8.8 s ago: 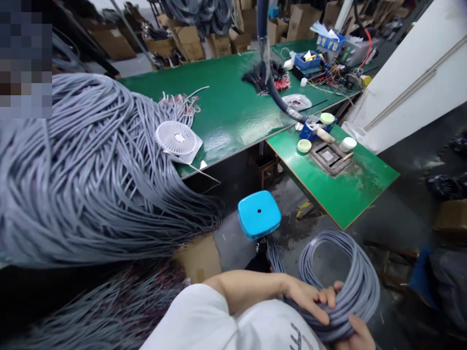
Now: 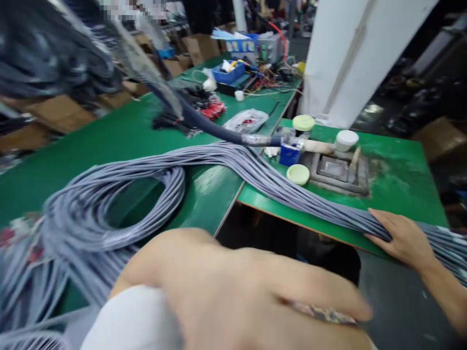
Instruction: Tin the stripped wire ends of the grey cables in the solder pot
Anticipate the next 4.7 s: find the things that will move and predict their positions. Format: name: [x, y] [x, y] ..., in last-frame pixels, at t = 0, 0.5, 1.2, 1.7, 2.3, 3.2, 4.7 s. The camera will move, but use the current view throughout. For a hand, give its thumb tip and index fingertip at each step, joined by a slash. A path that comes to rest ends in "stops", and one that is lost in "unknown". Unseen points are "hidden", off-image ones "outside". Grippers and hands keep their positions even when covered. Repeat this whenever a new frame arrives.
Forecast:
bundle of grey cables: [226, 156] [243, 161] [247, 163] [253, 166] stops
metal scraper with wooden handle: [354, 163] [354, 163] [354, 163] [354, 170] [370, 157] [370, 166] [360, 170]
left hand: [281, 306]/[297, 293] [275, 178]/[276, 175] [266, 184]/[271, 182] [261, 188]/[274, 178] [261, 187]/[276, 176] [265, 185]/[271, 180] [266, 184]/[271, 180]
right hand: [372, 237]/[370, 212] [381, 244]/[380, 219] [359, 158]/[365, 161] [353, 156]/[358, 158] [376, 148]/[377, 153] [382, 159]/[379, 161] [360, 153]/[368, 158]

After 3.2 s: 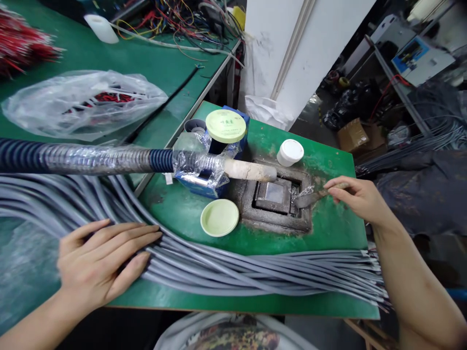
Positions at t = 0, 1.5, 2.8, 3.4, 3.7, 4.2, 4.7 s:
bundle of grey cables: [117, 222] [115, 218] [106, 221] [100, 220] stops
metal scraper with wooden handle: [315, 195] [303, 189] [308, 197] [303, 195] [300, 196] [295, 196] [287, 192]
right hand: [329, 190]/[325, 189] [305, 166]/[312, 173] [324, 172]/[322, 176] [319, 172]/[317, 176] [319, 171]/[317, 175] [318, 168]/[316, 172] [310, 164]/[310, 167]

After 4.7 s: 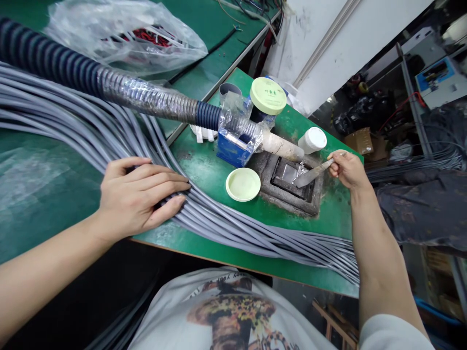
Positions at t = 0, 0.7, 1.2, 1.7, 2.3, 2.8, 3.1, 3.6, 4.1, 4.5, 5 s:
metal scraper with wooden handle: [315, 172] [315, 172] [315, 174] [320, 181] [317, 180] [320, 186] [321, 180] [316, 181] [316, 181] [314, 182] [311, 185]
right hand: [333, 154]/[331, 158] [335, 154]/[332, 158] [334, 158]/[332, 161] [342, 164]/[339, 168] [341, 165]/[336, 168] [340, 169]/[338, 175] [345, 165]/[342, 171] [338, 171]/[337, 172] [335, 170]/[336, 175] [331, 174]/[334, 177] [323, 191]/[324, 183]

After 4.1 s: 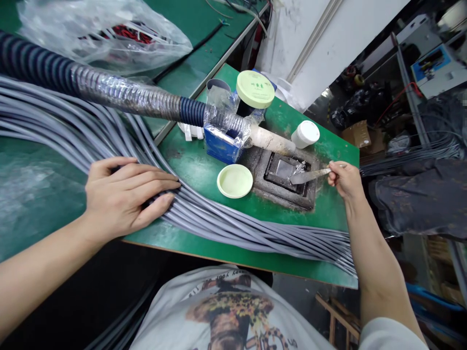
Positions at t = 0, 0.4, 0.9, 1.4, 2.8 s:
right hand: [330, 163]/[331, 168] [326, 167]/[329, 171] [319, 185]/[319, 177] [318, 185]/[319, 183] [331, 194]/[327, 192]

